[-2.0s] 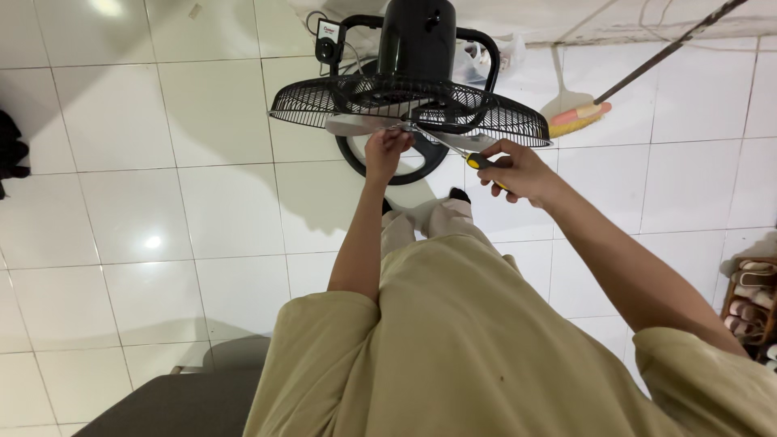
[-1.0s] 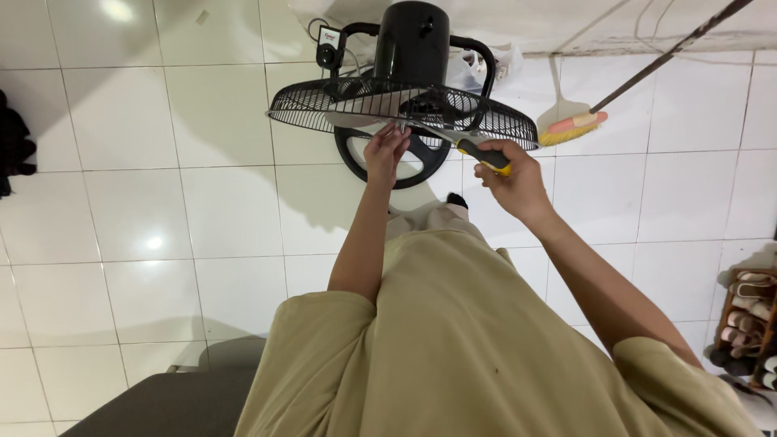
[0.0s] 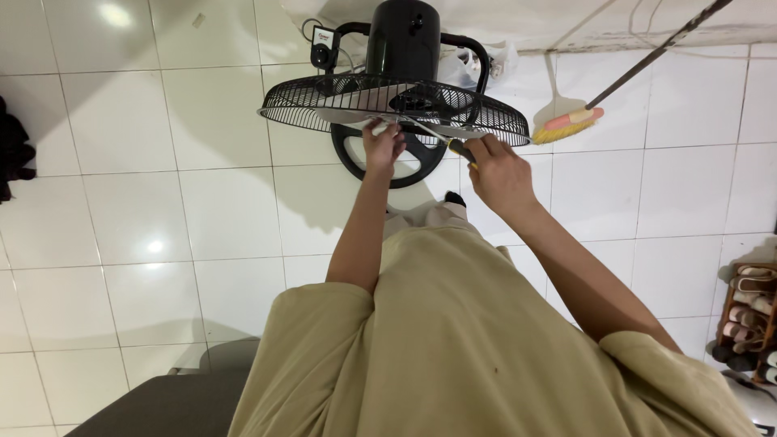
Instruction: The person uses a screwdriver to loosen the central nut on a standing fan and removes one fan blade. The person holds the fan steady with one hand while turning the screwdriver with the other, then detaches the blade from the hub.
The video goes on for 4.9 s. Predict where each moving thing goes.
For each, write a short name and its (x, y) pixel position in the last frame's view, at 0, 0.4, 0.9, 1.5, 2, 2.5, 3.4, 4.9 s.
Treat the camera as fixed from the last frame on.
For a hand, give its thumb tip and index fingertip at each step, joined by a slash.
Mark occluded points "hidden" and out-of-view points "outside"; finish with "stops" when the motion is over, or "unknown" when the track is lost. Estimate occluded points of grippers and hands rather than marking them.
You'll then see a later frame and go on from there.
right hand: (470, 169)/(469, 146) (474, 165)/(471, 140) (471, 164)/(469, 138) (468, 161)/(471, 165) (489, 158)/(474, 132) (479, 167)/(480, 141) (482, 143)/(486, 131) (489, 162)/(468, 138)

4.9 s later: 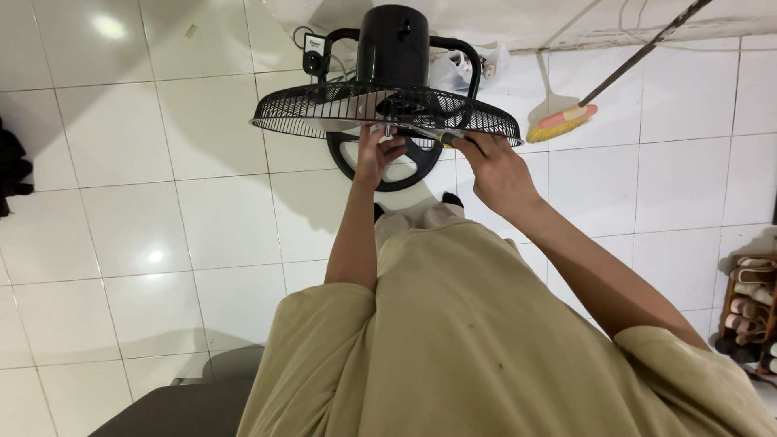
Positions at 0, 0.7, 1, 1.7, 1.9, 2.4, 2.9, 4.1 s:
left hand: (380, 128)/(380, 123) (381, 124)/(373, 118) (387, 116)/(368, 107) (382, 115)/(371, 115) (384, 116)/(373, 117) (385, 115)/(371, 111) (389, 116)/(372, 112) (390, 139)/(391, 133)
right hand: (480, 163)/(458, 140) (485, 166)/(465, 142) (482, 164)/(462, 142) (474, 164)/(450, 138) (477, 161)/(454, 135) (453, 152)/(468, 129) (465, 157)/(456, 138) (467, 154)/(459, 135)

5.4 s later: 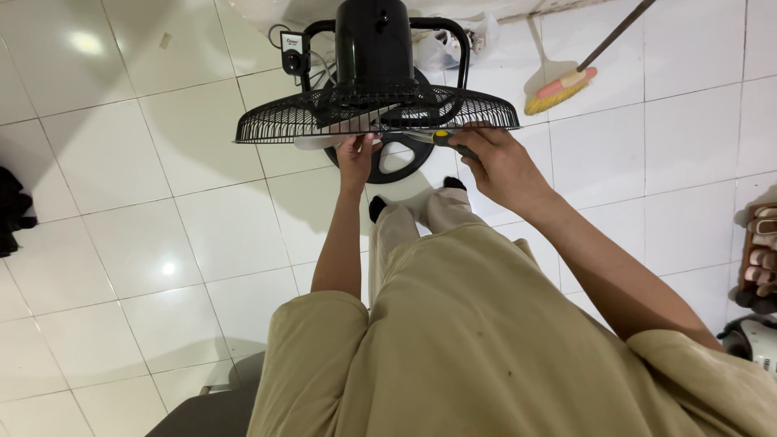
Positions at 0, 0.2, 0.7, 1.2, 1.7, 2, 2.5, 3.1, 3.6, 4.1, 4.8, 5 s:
black and yellow screwdriver: (446, 138) (445, 140) (449, 147) (453, 143) (454, 143) (456, 144) (458, 138) (455, 142) (451, 137) (455, 144) (464, 139) (456, 142)
left hand: (370, 134)/(375, 132) (370, 134)/(375, 132) (379, 138)/(376, 134) (377, 136)/(376, 133) (373, 135)/(375, 134) (373, 135)/(374, 134) (372, 134)/(374, 131) (372, 134)/(375, 132) (375, 134)/(374, 131) (371, 133)/(374, 132) (383, 138)/(375, 123) (384, 136)/(372, 115)
right hand: (464, 159)/(453, 138) (460, 159)/(457, 136) (470, 173)/(474, 140) (472, 161)/(481, 134) (481, 153)/(483, 139) (478, 167)/(485, 140) (478, 145)/(492, 148) (475, 150)/(494, 131) (460, 156)/(482, 129) (479, 167)/(484, 143) (474, 173)/(473, 141) (468, 168)/(465, 139)

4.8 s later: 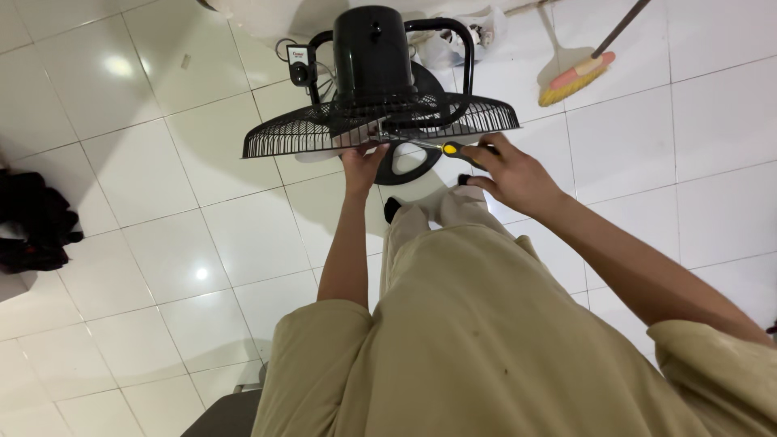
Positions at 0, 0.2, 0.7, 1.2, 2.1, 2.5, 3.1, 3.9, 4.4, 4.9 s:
black and yellow screwdriver: (455, 151) (449, 153) (454, 157) (448, 161) (452, 155) (444, 160) (467, 152) (494, 143) (494, 138) (489, 133)
right hand: (468, 183)/(465, 152) (463, 178)/(458, 150) (470, 152)/(467, 165) (457, 176)/(455, 155) (478, 175)/(462, 150) (458, 183)/(445, 153) (421, 151)/(392, 125) (404, 143)/(391, 130) (412, 141)/(398, 129) (414, 141)/(398, 133)

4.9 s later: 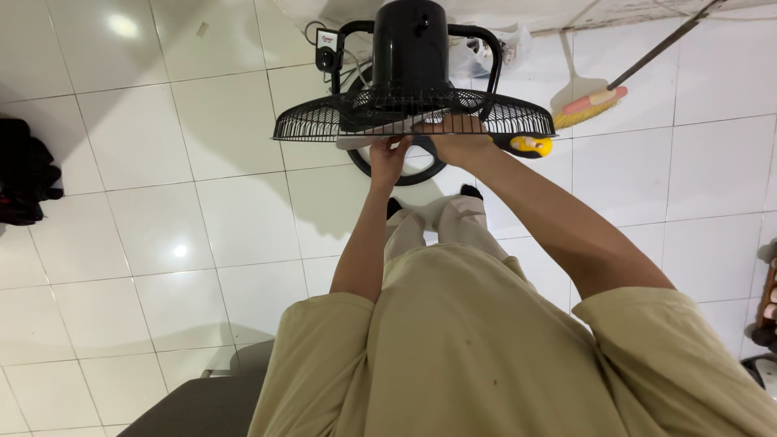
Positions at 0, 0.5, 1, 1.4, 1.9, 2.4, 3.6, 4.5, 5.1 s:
black and yellow screwdriver: (510, 144) (515, 146) (499, 143) (498, 144) (519, 172) (534, 209) (532, 227) (531, 232) (537, 236)
silver metal fan blade: (406, 129) (406, 128) (407, 128) (407, 130) (409, 135) (409, 137) stops
small metal screw: hidden hidden hidden hidden hidden (451, 155) (449, 179) (450, 185) (456, 186)
left hand: (410, 138)/(408, 137) (410, 139)/(408, 134) (413, 138)/(412, 134) (415, 139)/(414, 134) (415, 139)/(410, 131) (407, 136)/(401, 130) (385, 136)/(394, 134) (412, 137)/(404, 138) (410, 145)/(410, 132)
right hand: (435, 141)/(420, 130) (427, 131)/(425, 130) (428, 134)/(427, 128) (431, 144)/(426, 127) (449, 150)/(438, 132) (465, 170)/(454, 153) (462, 191)/(451, 177) (464, 198)/(452, 183) (469, 198)/(458, 185)

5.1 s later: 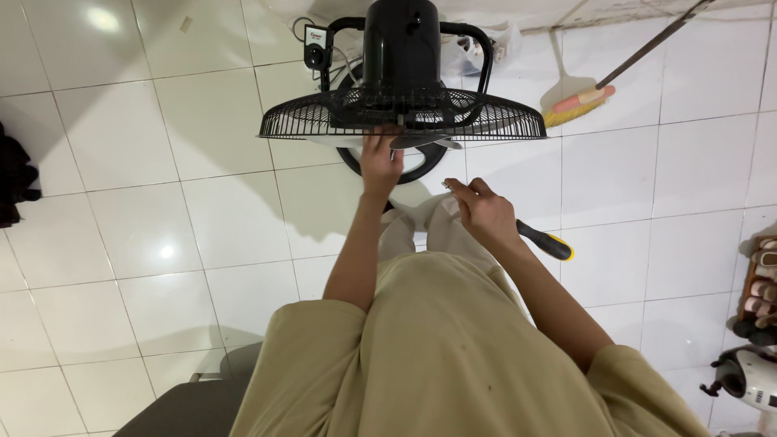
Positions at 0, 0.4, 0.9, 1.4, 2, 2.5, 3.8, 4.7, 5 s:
black and yellow screwdriver: (527, 232) (525, 234) (528, 246) (529, 255) (530, 243) (521, 263) hidden hidden hidden
silver metal fan blade: (398, 140) (399, 138) (405, 141) (433, 178) (449, 186) (463, 203) stops
small metal screw: (446, 183) (444, 185) (451, 187) (459, 193) (462, 193) (466, 201) (473, 208) stops
left hand: (400, 142)/(400, 129) (393, 139)/(402, 131) (402, 139)/(404, 135) (431, 179)/(437, 173) (452, 192)/(450, 182) (404, 134)/(411, 129) (410, 113)/(414, 104) (420, 109)/(422, 102) (422, 109)/(423, 103)
right hand: (459, 195)/(448, 182) (458, 196)/(445, 182) (459, 195)/(449, 183) (465, 201)/(457, 189) (470, 200)/(464, 187) (471, 210)/(467, 197) (476, 216)/(475, 204) stops

